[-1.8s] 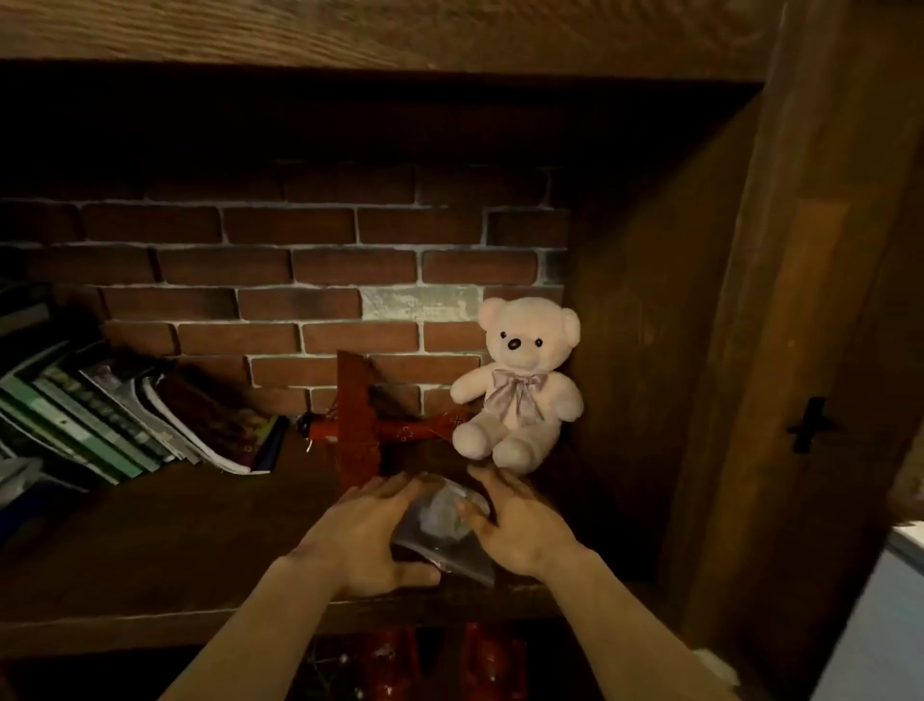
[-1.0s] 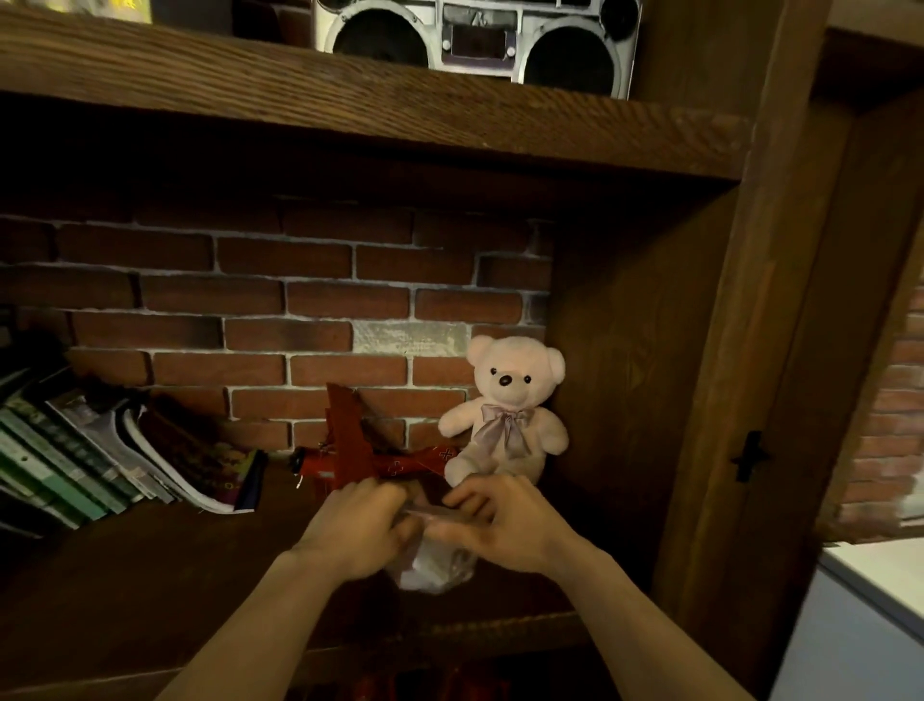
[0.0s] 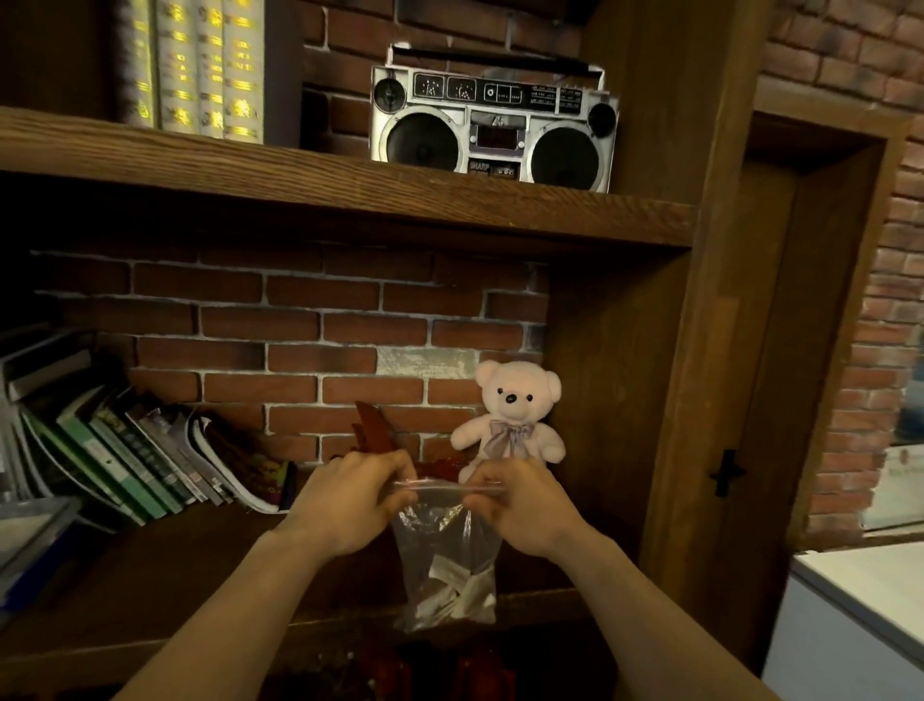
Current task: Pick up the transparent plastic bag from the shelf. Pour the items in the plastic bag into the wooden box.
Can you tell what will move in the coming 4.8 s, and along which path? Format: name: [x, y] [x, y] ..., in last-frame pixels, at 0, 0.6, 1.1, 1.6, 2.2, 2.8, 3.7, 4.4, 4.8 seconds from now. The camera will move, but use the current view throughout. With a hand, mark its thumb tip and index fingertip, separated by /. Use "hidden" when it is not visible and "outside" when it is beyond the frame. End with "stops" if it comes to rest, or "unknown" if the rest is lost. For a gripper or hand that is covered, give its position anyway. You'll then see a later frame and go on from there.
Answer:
transparent plastic bag: [448, 554] [629, 670] outside outside hidden hidden hidden hidden hidden
bunch of orange and white tea packets: [453, 593] outside outside outside hidden hidden hidden hidden hidden
left hand: [417, 492]/[409, 487] [570, 571]/[560, 555] [856, 640]/[852, 634] outside unknown
right hand: [466, 496]/[468, 502] [629, 577]/[630, 582] outside outside unknown

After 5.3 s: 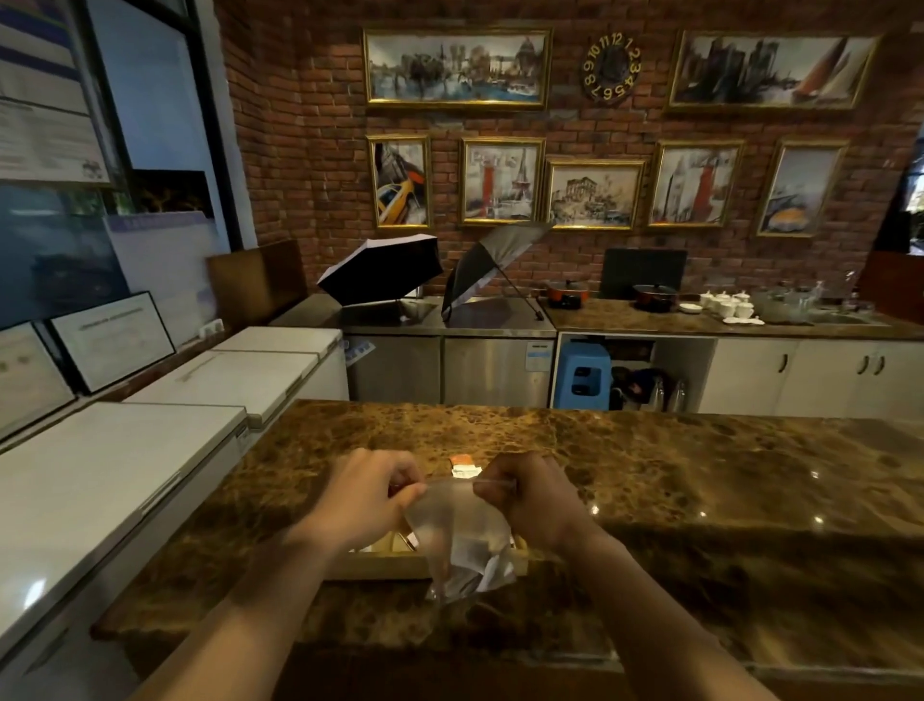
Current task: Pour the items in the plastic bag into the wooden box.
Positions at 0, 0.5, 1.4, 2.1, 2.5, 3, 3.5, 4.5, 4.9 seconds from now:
transparent plastic bag: [463, 539] [425, 485] [441, 478] [441, 475] [435, 472] [440, 465] [445, 466] [449, 423] [436, 420]
bunch of orange and white tea packets: [472, 569] [430, 508] [439, 505] [441, 503] [432, 502] [433, 490] [445, 498] [471, 460] [469, 447]
left hand: [425, 485]/[430, 482] [409, 439]/[415, 434] [438, 432]/[444, 427] [449, 441]/[449, 434] [450, 438]/[447, 431] [432, 424]/[431, 429] [437, 415]/[422, 409] [408, 386]/[414, 381] [397, 405]/[403, 401]
right hand: [476, 484]/[475, 485] [442, 445]/[444, 447] [449, 412]/[445, 430] [447, 429]/[443, 434] [452, 431]/[446, 431] [457, 419]/[450, 429] [479, 415]/[470, 433] [490, 446]/[467, 453] [473, 456]/[471, 456]

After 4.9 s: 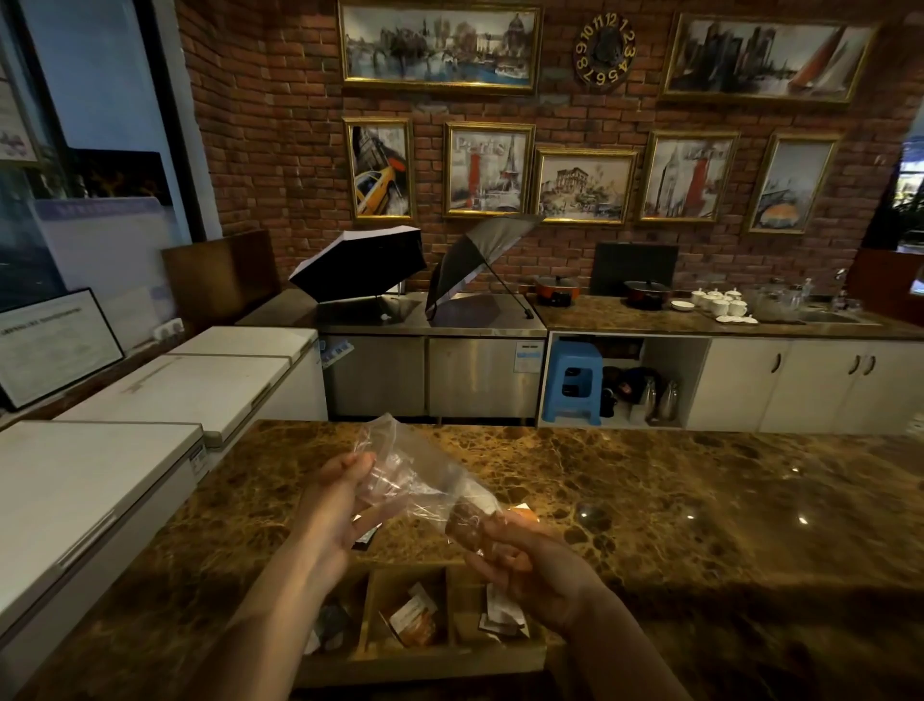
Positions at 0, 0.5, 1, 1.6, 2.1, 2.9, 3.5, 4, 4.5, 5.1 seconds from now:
transparent plastic bag: [427, 480] [436, 487] [430, 546] [419, 548] [419, 542] [433, 534] [495, 532] [504, 507] [531, 510] [643, 553]
bunch of orange and white tea packets: [472, 517] [481, 516] [480, 517] [427, 491] [430, 496] [439, 522] [459, 584] [426, 604] stops
left hand: [374, 459]/[383, 455] [381, 463]/[394, 462] [412, 466]/[399, 447] [423, 508]/[424, 484] [420, 487]/[423, 481] [433, 477]/[432, 476] [490, 495]/[489, 492] [486, 519]/[469, 466] [473, 490]/[463, 467] [591, 528]/[566, 497]
right hand: [479, 534]/[474, 524] [499, 492]/[482, 501] [482, 517]/[495, 486] [449, 507]/[438, 467] [451, 489]/[438, 461] [468, 481]/[454, 454] [519, 492]/[505, 467] [528, 460]/[524, 441] [598, 483]/[593, 474] [700, 546]/[711, 551]

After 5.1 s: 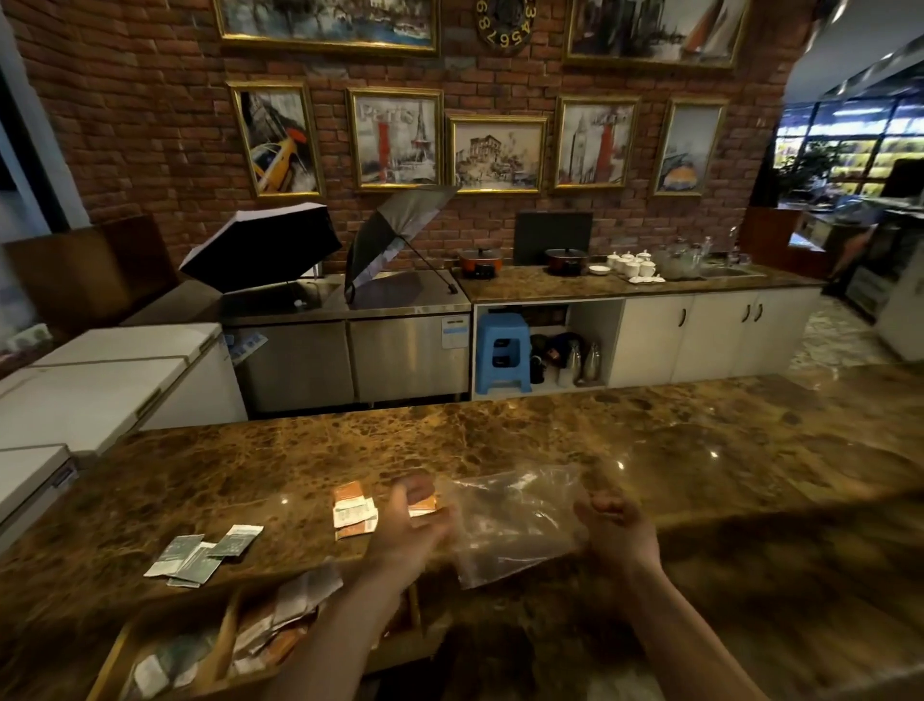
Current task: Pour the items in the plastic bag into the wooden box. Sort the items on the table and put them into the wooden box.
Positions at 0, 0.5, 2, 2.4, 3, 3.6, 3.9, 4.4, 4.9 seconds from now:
transparent plastic bag: [517, 523] [577, 589] [606, 580] stops
bunch of orange and white tea packets: [290, 614] [290, 614] [275, 625] [249, 637] [281, 633] [269, 632] [285, 625] [286, 629] [275, 628]
left hand: [457, 508]/[435, 478] [444, 539]/[426, 500] [240, 629]/[269, 610] [217, 629]/[233, 618] [260, 633]/[278, 609] [250, 587]/[239, 589] [282, 641]/[275, 628] [281, 632]/[292, 621] [300, 539]/[309, 521]
right hand: [571, 507]/[583, 510] [631, 549]/[659, 572] [298, 571]/[296, 553] [246, 655]/[250, 647] [358, 589]/[337, 581] [337, 566]/[330, 561] [342, 626]/[337, 632] [352, 605]/[354, 604] [421, 534]/[415, 522]

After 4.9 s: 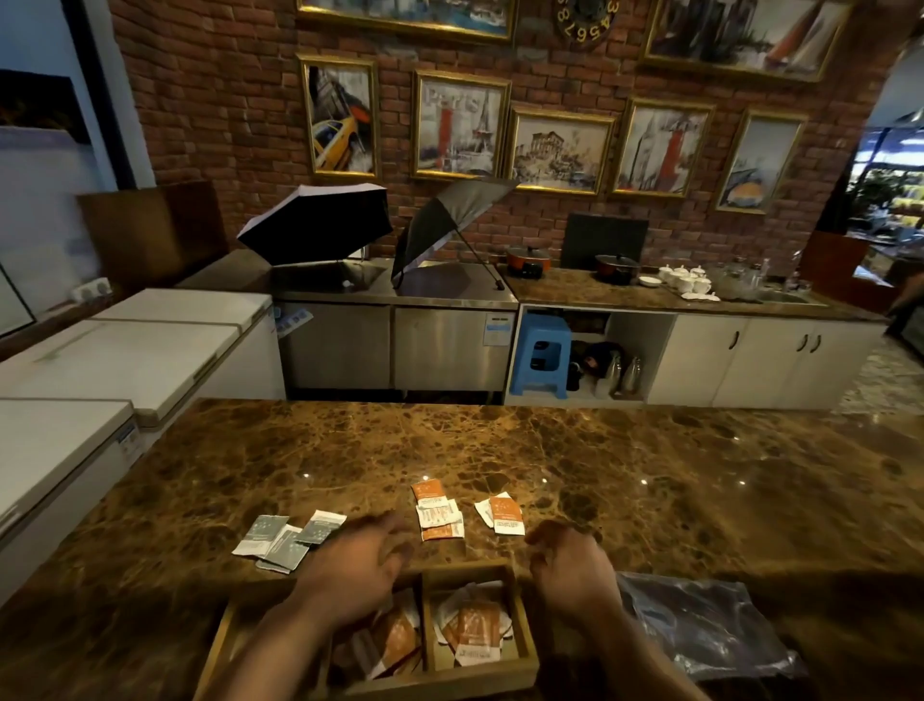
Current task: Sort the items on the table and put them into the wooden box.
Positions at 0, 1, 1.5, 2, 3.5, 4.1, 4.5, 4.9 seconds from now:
orange tea packet: [507, 515] [521, 518] [508, 534] [463, 633] hidden hidden hidden hidden
white-backed orange tea packet: [485, 510] [485, 510] [485, 510] [485, 510] [496, 515] [461, 599] [447, 634] [471, 623]
orange and white tea packet: [437, 513] [439, 508] [421, 511] [388, 638] hidden hidden hidden hidden
orange tea packet: [429, 491] [429, 491] [429, 491] [429, 491] [411, 510] [393, 604] [400, 629] [381, 632]
left hand: [412, 542]/[415, 522] [433, 512]/[436, 507] [406, 518]/[415, 498] [369, 640]/[380, 625] [418, 508]/[416, 499] [395, 580]/[396, 557] [404, 631]/[400, 612] [320, 535]/[319, 528]
right hand: [531, 552]/[522, 537] [527, 519]/[514, 512] [503, 532]/[490, 520] [453, 647]/[460, 632] [514, 500]/[506, 492] [474, 573]/[465, 557] [450, 609]/[454, 582] [450, 523]/[446, 506]

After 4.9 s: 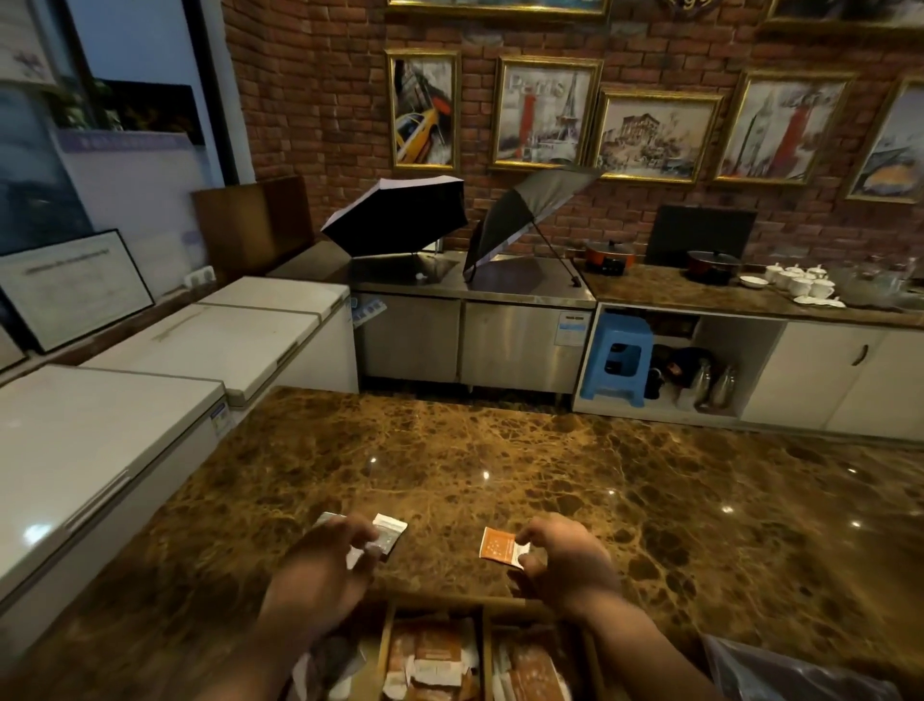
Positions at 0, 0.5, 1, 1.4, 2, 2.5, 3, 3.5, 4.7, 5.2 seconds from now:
orange tea packet: [504, 546] [497, 547] [511, 544] [512, 549] [432, 655] stops
green tea packet: [328, 519] [332, 516] [336, 530] [330, 531] [340, 658] [328, 666] [328, 666] [328, 666] hidden hidden
green tea packets: [355, 554] [355, 554] [355, 554] [355, 554] [355, 554] [355, 554] [344, 545] [346, 545] [291, 649] [297, 678]
green tea packet: [385, 533] [385, 533] [385, 533] [385, 533] [385, 533] [385, 533] [376, 532] [389, 551] [359, 601] [357, 629]
left hand: [379, 548]/[379, 540] [366, 553]/[353, 531] [352, 557]/[345, 529] [351, 542]/[333, 527] [344, 665]/[309, 648] [320, 557]/[319, 537] [341, 537]/[345, 498] [348, 566]/[337, 525] [289, 644]/[290, 647] [308, 673]/[321, 626]
right hand: [517, 551]/[514, 531] [500, 546]/[491, 534] [521, 548]/[510, 545] [524, 533]/[508, 534] [431, 618]/[436, 601] [420, 553]/[413, 532] [383, 545]/[369, 519] [399, 538]/[390, 527] [375, 580]/[375, 567] [366, 607]/[372, 582]

